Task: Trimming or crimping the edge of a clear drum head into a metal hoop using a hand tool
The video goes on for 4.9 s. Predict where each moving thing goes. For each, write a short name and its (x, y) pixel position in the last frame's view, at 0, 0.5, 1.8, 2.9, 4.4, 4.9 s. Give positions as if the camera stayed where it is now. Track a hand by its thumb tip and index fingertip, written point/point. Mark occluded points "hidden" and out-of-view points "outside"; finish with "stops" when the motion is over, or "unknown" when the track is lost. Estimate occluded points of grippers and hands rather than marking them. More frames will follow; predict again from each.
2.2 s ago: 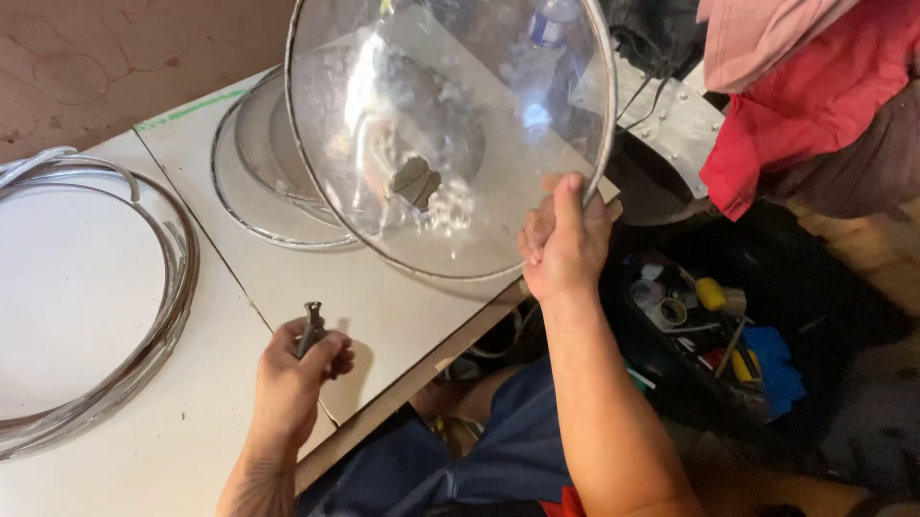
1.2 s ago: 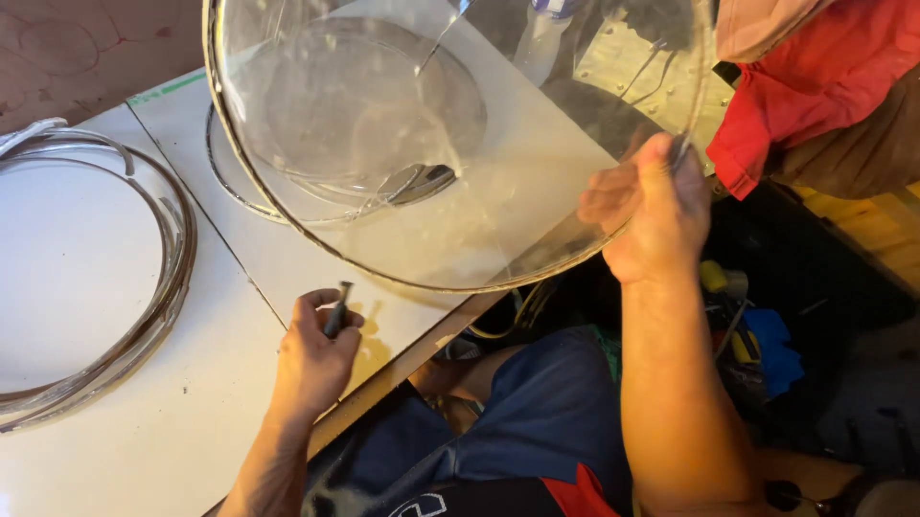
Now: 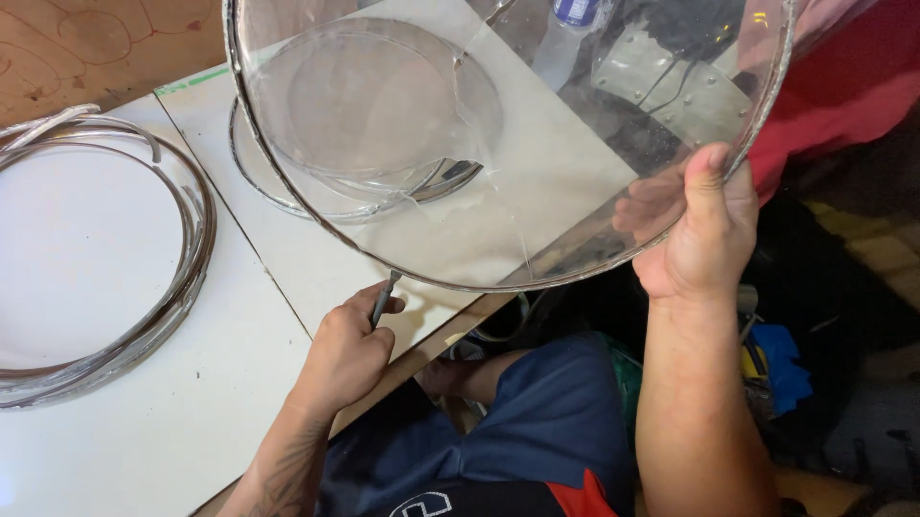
cracked clear drum head with metal hoop: (506, 108) (495, 114) (529, 127) (507, 136) (522, 143) (526, 141)
small dark metal nipper pliers: (384, 297) (379, 301) (388, 302) (384, 303) (385, 316) (383, 312)
left hand: (375, 337)/(398, 293) (375, 336)/(395, 313) (385, 334)/(400, 321) (383, 330)/(390, 337) (381, 340)/(396, 335) (381, 341)/(402, 325)
right hand: (717, 145)/(684, 163) (696, 174)/(676, 195) (709, 198)/(682, 219) (687, 223)/(665, 242) (699, 190)/(661, 216) (702, 195)/(665, 219)

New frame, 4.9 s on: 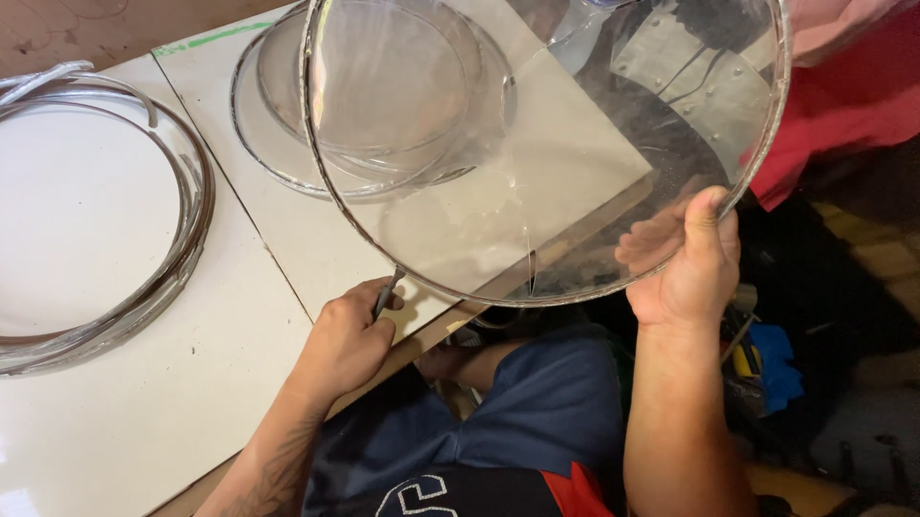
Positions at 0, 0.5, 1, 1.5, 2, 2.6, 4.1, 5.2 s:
cracked clear drum head with metal hoop: (543, 125) (544, 125) (543, 124) (542, 120) (517, 108) (553, 98) (567, 100) (554, 100)
small dark metal nipper pliers: (385, 296) (389, 305) (390, 301) (388, 288) (383, 280) (382, 263) (390, 263) (390, 272)
left hand: (382, 326)/(404, 310) (387, 337)/(407, 317) (384, 332)/(405, 315) (387, 314)/(395, 318) (378, 309)/(401, 295) (377, 293)/(398, 283) (386, 295)/(407, 278) (383, 303)/(403, 289)
right hand: (725, 193)/(683, 215) (729, 195)/(687, 215) (731, 195)/(687, 218) (725, 200)/(682, 222) (727, 120)/(682, 153) (784, 153)/(724, 176) (806, 160)/(759, 161) (783, 115)/(727, 148)

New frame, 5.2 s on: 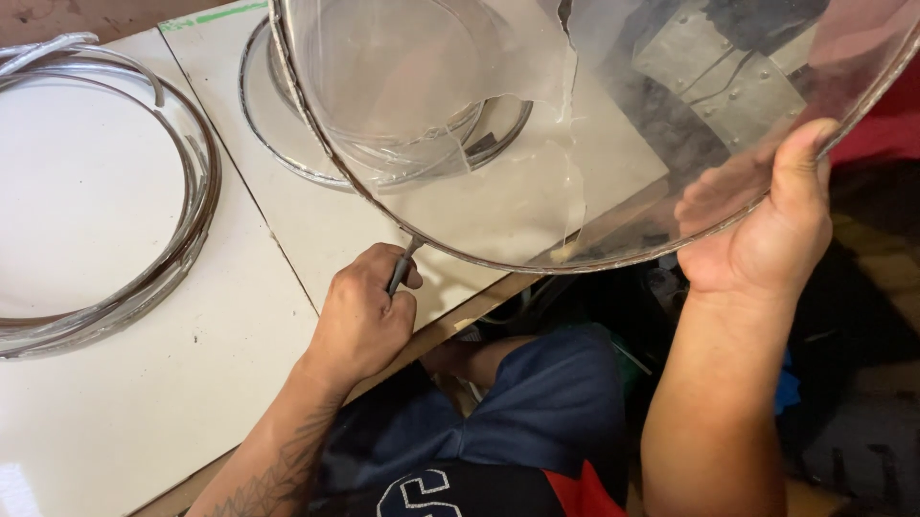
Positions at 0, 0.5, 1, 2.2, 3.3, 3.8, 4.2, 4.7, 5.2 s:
cracked clear drum head with metal hoop: (582, 98) (596, 99) (594, 100) (589, 104) (592, 102) (578, 104) (569, 107) (561, 109) (569, 109)
left hand: (393, 299)/(414, 286) (399, 302)/(420, 250) (394, 298)/(419, 257) (394, 299)/(404, 301) (403, 308)/(429, 271) (399, 296)/(396, 309) (396, 298)/(384, 314) (396, 302)/(397, 313) (393, 313)/(416, 289)
right hand: (828, 125)/(762, 156) (855, 145)/(789, 163) (846, 149)/(769, 166) (808, 138)/(746, 164) (819, 156)/(761, 152) (778, 186)/(722, 199) (768, 166)/(714, 177) (756, 150)/(703, 176) (761, 155)/(716, 177)

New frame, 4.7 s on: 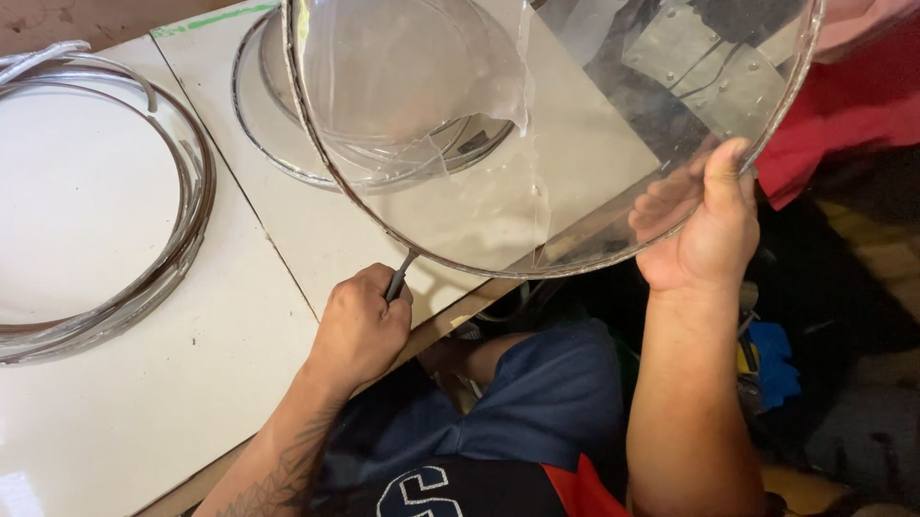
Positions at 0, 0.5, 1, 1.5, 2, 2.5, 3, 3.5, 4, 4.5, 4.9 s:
cracked clear drum head with metal hoop: (551, 106) (558, 106) (560, 107) (555, 107) (549, 109) (543, 120) (541, 122) (530, 124) (524, 123) (509, 124) (505, 129)
small dark metal nipper pliers: (398, 279) (398, 282) (405, 287) (403, 290) (402, 292) (398, 309) (397, 308) (394, 307) (393, 294) (387, 296) (383, 296)
left hand: (392, 301)/(394, 312) (389, 312)/(411, 288) (398, 319)/(422, 290) (394, 324)/(414, 304) (395, 327)/(414, 308) (396, 344)/(419, 310) (397, 342)/(418, 313) (394, 337)/(411, 311) (394, 323)/(404, 323) (386, 321)/(389, 333) (381, 318)/(383, 333)
right hand: (743, 142)/(692, 169) (748, 146)/(705, 169) (755, 158)/(707, 175) (751, 160)/(702, 179) (745, 161)/(698, 181) (725, 180)/(678, 203) (728, 184)/(681, 207) (713, 195)/(671, 218) (705, 204)/(661, 225) (685, 210)/(645, 232) (680, 213)/(638, 234)

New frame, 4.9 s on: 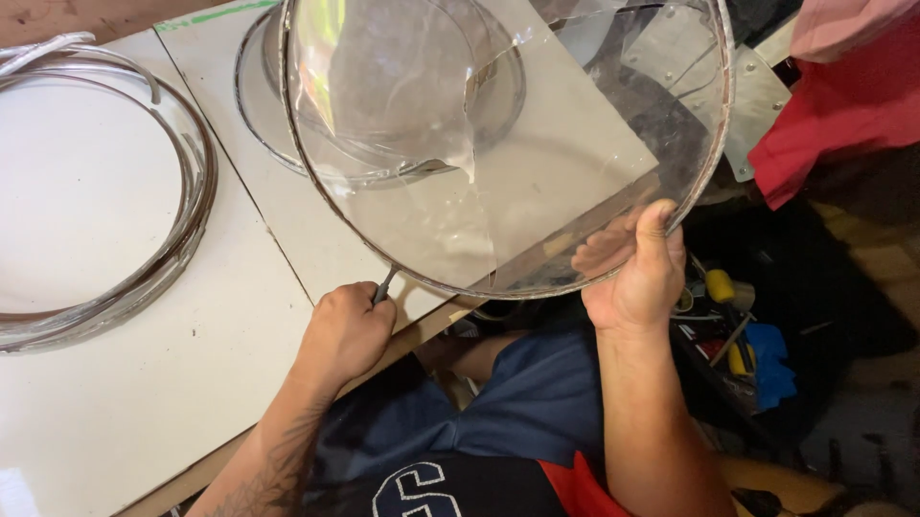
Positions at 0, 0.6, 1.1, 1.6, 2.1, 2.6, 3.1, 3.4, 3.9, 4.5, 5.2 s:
cracked clear drum head with metal hoop: (505, 124) (515, 128) (528, 121) (536, 118) (531, 118) (523, 118) (532, 118) (563, 102) (540, 107) (481, 111) (464, 100)
small dark metal nipper pliers: (382, 289) (389, 298) (394, 297) (387, 287) (387, 286) (385, 292) (388, 288) (392, 292) (388, 292) (355, 297) (342, 303)
left hand: (380, 311)/(382, 326) (383, 321)/(384, 333) (393, 321)/(408, 315) (386, 314)/(404, 296) (386, 313)/(396, 313) (380, 318)/(381, 325) (388, 311)/(399, 306) (395, 313)/(398, 316) (391, 314)/(404, 301) (366, 323)/(381, 302) (351, 329)/(365, 314)
right hand: (676, 207)/(635, 228) (680, 194)/(642, 219) (701, 178)/(659, 206) (718, 169)/(672, 193) (713, 175)/(666, 199) (702, 171)/(658, 198) (704, 171)/(664, 197) (699, 172)/(662, 191) (682, 172)/(646, 195) (643, 172)/(609, 199) (622, 158)/(589, 187)

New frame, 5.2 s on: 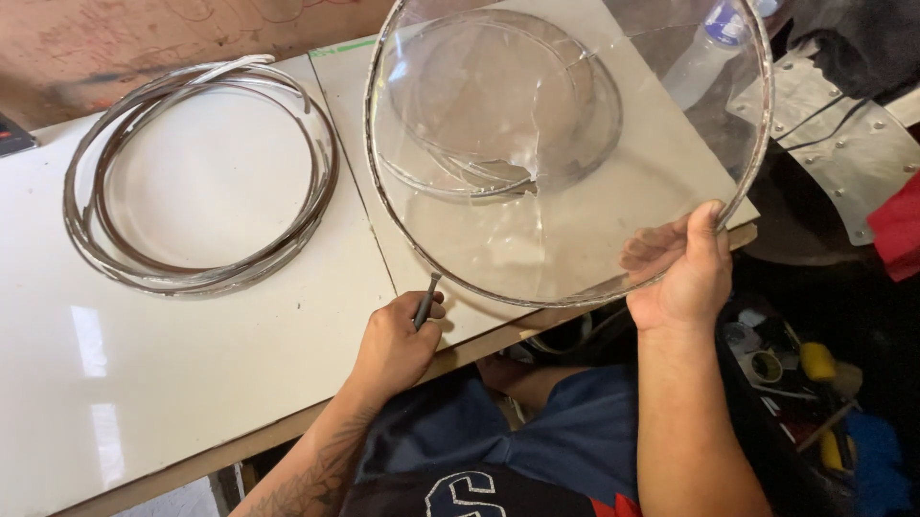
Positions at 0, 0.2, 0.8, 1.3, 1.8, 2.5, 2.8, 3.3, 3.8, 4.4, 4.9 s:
cracked clear drum head with metal hoop: (568, 132) (570, 132) (568, 132) (581, 142) (596, 147) (588, 146) (586, 150) (584, 159) (595, 167) (580, 164) (572, 164)
small dark metal nipper pliers: (425, 302) (425, 301) (425, 306) (438, 318) (453, 304) (451, 304) (449, 299) (450, 301) (445, 313) (441, 316) (435, 317)
left hand: (430, 327)/(444, 316) (429, 327)/(442, 315) (432, 328)/(439, 313) (433, 347)/(454, 308) (448, 334)/(463, 298) (446, 332)/(462, 318) (445, 324)/(460, 314) (449, 325)/(450, 331) (440, 337)/(445, 344) (440, 338)/(455, 325) (430, 342)/(445, 329)
right hand: (723, 201)/(682, 226) (724, 197)/(682, 223) (719, 198)/(682, 228) (750, 209)/(701, 234) (780, 221)/(726, 245) (771, 247)/(721, 268) (746, 265)/(718, 269) (736, 273)/(706, 294) (764, 244)/(716, 275) (750, 240)/(701, 262) (742, 245)/(697, 265)

